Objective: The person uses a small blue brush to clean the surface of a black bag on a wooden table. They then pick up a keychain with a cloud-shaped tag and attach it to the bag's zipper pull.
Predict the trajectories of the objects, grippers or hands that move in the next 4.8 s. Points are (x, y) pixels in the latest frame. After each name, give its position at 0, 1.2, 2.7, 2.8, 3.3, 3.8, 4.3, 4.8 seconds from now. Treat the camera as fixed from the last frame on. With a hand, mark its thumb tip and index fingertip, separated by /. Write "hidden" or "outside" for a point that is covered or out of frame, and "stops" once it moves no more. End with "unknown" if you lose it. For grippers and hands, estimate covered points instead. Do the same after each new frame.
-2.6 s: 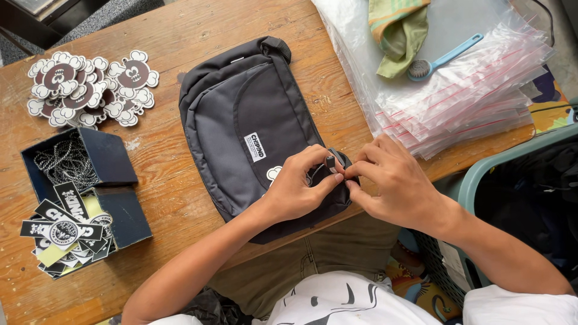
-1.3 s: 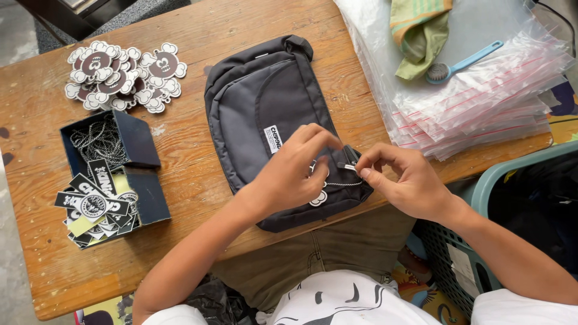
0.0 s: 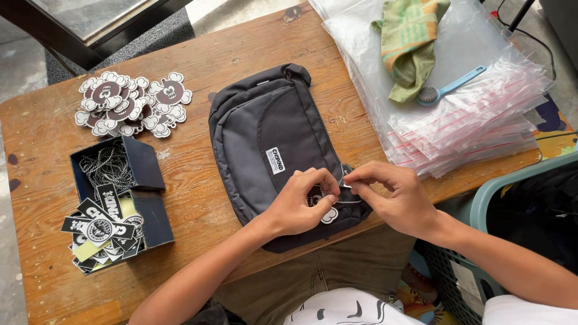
left hand: (334, 198)/(337, 196) (329, 188)/(339, 182) (332, 184)/(334, 187) (334, 186)/(335, 188) (335, 191)/(331, 195) (332, 183)/(334, 190) (332, 187)/(339, 184) (327, 180)/(328, 184)
right hand: (354, 181)/(347, 181) (365, 170)/(366, 164) (335, 189)/(332, 183) (334, 191)/(334, 185) (338, 187)/(337, 189) (343, 182)/(346, 186) (342, 182)/(337, 186) (345, 181)/(345, 182)

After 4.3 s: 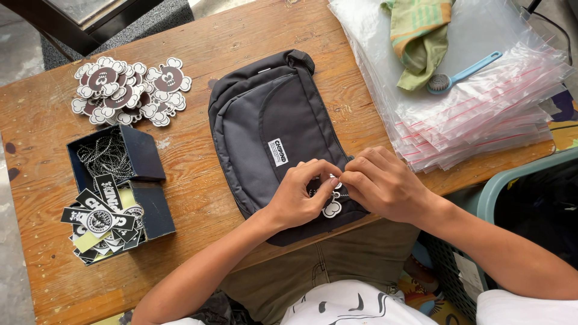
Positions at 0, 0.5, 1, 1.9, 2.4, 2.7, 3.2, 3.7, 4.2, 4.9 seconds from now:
cloud-shaped tag keychain with cord: (322, 194) (326, 191) (327, 192) (326, 191) (315, 183) stops
right hand: (348, 175)/(343, 178) (351, 173)/(351, 175) (344, 180)/(347, 187) (341, 204)/(339, 172) (330, 196)/(333, 176) (343, 184)/(340, 177) (345, 180)/(348, 182) (348, 174)/(349, 184) stops

